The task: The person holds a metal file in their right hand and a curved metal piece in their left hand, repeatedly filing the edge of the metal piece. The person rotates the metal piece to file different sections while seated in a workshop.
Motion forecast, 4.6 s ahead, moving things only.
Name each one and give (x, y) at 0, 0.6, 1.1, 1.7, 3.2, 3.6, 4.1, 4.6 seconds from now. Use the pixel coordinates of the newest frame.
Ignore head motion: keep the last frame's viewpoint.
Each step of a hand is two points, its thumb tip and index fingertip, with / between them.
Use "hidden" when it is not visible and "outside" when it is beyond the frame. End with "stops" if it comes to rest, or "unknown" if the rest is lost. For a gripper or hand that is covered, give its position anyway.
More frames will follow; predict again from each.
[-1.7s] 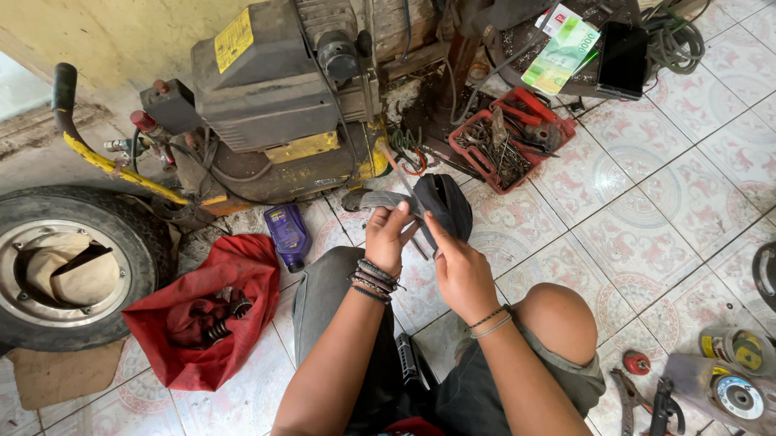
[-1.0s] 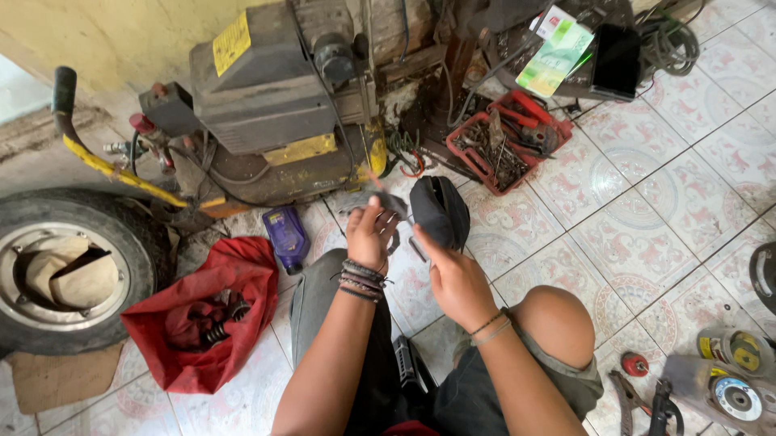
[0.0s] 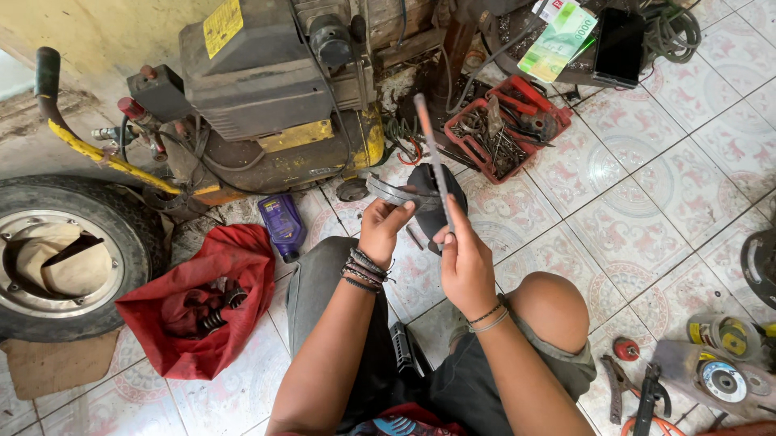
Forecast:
long thin metal file with orange tip: (436, 163) (415, 178) (405, 181) (394, 191) (391, 189) stops
curved gray metal piece: (398, 195) (392, 195) (389, 190) (381, 188) (378, 193) stops
left hand: (411, 206)/(410, 191) (402, 202)/(401, 198) (398, 192)/(395, 206) (382, 188)/(388, 198) (378, 190)/(385, 200) (379, 189)/(384, 200) (373, 187)/(380, 199) (373, 187)/(381, 199)
right hand: (455, 237)/(450, 197) (447, 248)/(430, 202) (444, 252)/(423, 205) (437, 260)/(412, 213) (430, 252)/(406, 211) stops

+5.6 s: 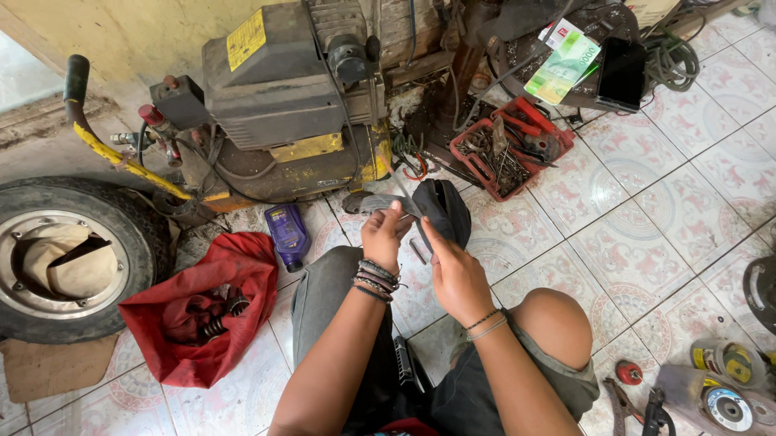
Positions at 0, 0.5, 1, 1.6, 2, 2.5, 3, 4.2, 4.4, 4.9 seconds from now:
long thin metal file with orange tip: (406, 197) (412, 187) (417, 188) (440, 176) (429, 187) (416, 196) (410, 205) (413, 209) (415, 199) (416, 198)
left hand: (397, 201)/(400, 213) (413, 209)/(413, 220) (417, 211)/(414, 221) (388, 208)/(388, 215) (408, 209)/(411, 198) (406, 205)/(407, 217) (392, 201)/(396, 212) (396, 205)/(402, 218) (410, 208)/(413, 222) (413, 209)/(416, 222)
right hand: (441, 262)/(420, 216) (444, 255)/(427, 210) (446, 258)/(431, 213) (466, 253)/(459, 211) (445, 254)/(445, 212) (440, 261)/(432, 217) (437, 266)/(424, 223) (448, 269)/(425, 226) (446, 262)/(427, 220) (448, 261)/(429, 218)

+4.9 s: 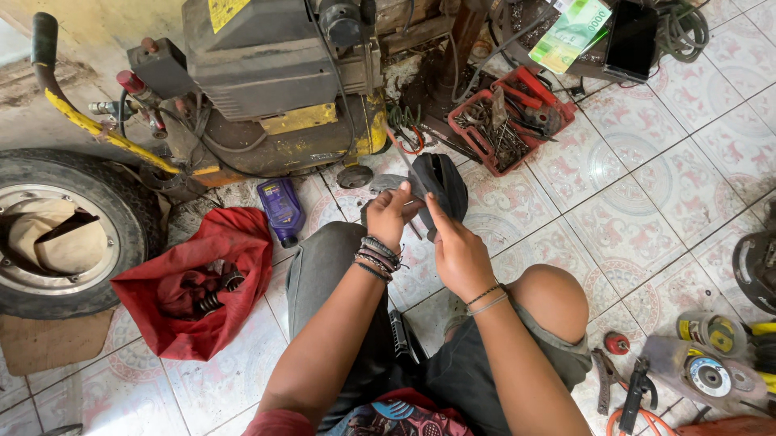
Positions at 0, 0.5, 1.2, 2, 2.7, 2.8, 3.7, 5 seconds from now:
long thin metal file with orange tip: (412, 172) (409, 176) (413, 172) (407, 185) (406, 184) (411, 178) (432, 146) (427, 161)
curved gray metal piece: (396, 184) (390, 181) (397, 183) (383, 179) (381, 178) (390, 179) (388, 179) (399, 180)
left hand: (408, 183)/(411, 197) (397, 181)/(401, 195) (411, 185)/(413, 198) (387, 177)/(394, 190) (391, 177)/(394, 191) (404, 182)/(404, 194) (397, 183)/(397, 191) (402, 181)/(408, 192)
right hand: (445, 236)/(425, 193) (442, 240)/(421, 196) (443, 234)/(425, 192) (441, 241)/(418, 200) (442, 243)/(419, 201) (446, 239)/(425, 195) (454, 227)/(450, 185) (454, 228)/(447, 198)

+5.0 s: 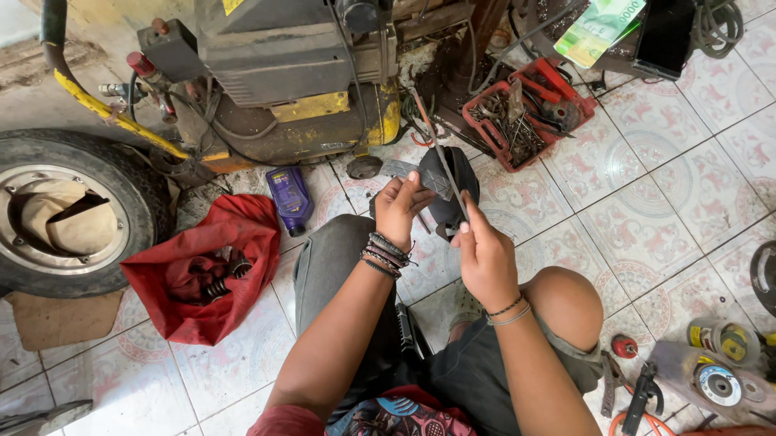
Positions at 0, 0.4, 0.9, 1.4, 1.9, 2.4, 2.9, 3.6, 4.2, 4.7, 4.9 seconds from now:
long thin metal file with orange tip: (443, 155) (435, 169) (430, 175) (420, 184) (424, 186) (425, 185) (432, 173) (429, 175) (427, 173) (428, 176) (428, 170)
curved gray metal piece: (412, 173) (412, 172) (409, 171) (394, 165) (396, 168) (398, 170) (415, 175) (408, 172) (403, 169) (395, 168) (406, 172)
left hand: (415, 175)/(420, 186) (415, 175)/(420, 186) (409, 173)/(412, 188) (387, 163)/(393, 177) (394, 167)/(399, 180) (398, 168)/(403, 182) (424, 181)/(423, 192) (418, 178)/(416, 188) (413, 175)/(411, 186) (403, 171)/(405, 181) (417, 176)/(416, 188)
right hand: (468, 226)/(462, 195) (458, 225)/(449, 203) (454, 227)/(445, 213) (451, 234)/(443, 221) (453, 235)/(446, 227) (451, 233)/(445, 229) (454, 227)/(447, 224) (451, 228)/(442, 226) (450, 229)/(441, 227) (451, 232)/(443, 233) (451, 227)/(441, 226)

